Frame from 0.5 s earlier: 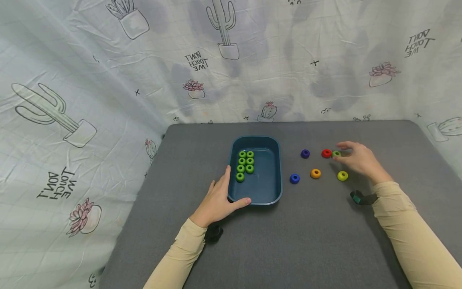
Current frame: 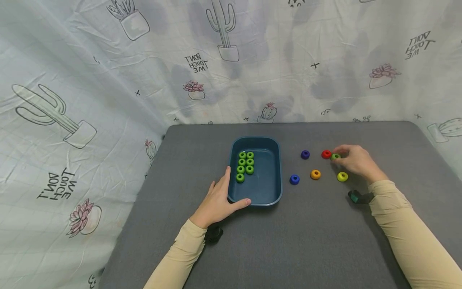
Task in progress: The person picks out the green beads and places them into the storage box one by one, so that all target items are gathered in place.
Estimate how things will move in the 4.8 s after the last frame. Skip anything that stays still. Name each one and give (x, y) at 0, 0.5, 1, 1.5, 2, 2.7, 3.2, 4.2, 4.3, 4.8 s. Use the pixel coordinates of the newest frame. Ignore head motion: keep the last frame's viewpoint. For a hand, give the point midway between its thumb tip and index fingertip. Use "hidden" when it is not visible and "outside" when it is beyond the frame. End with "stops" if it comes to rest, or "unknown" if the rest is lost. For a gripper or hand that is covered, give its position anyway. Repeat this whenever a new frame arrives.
green bead: (336, 157) (335, 155) (320, 158) (296, 167) (270, 179) (254, 180) (251, 176) stops
right hand: (333, 157) (332, 154) (318, 158) (294, 168) (267, 182) (250, 182) (247, 178) (246, 177) (246, 177) (249, 174)

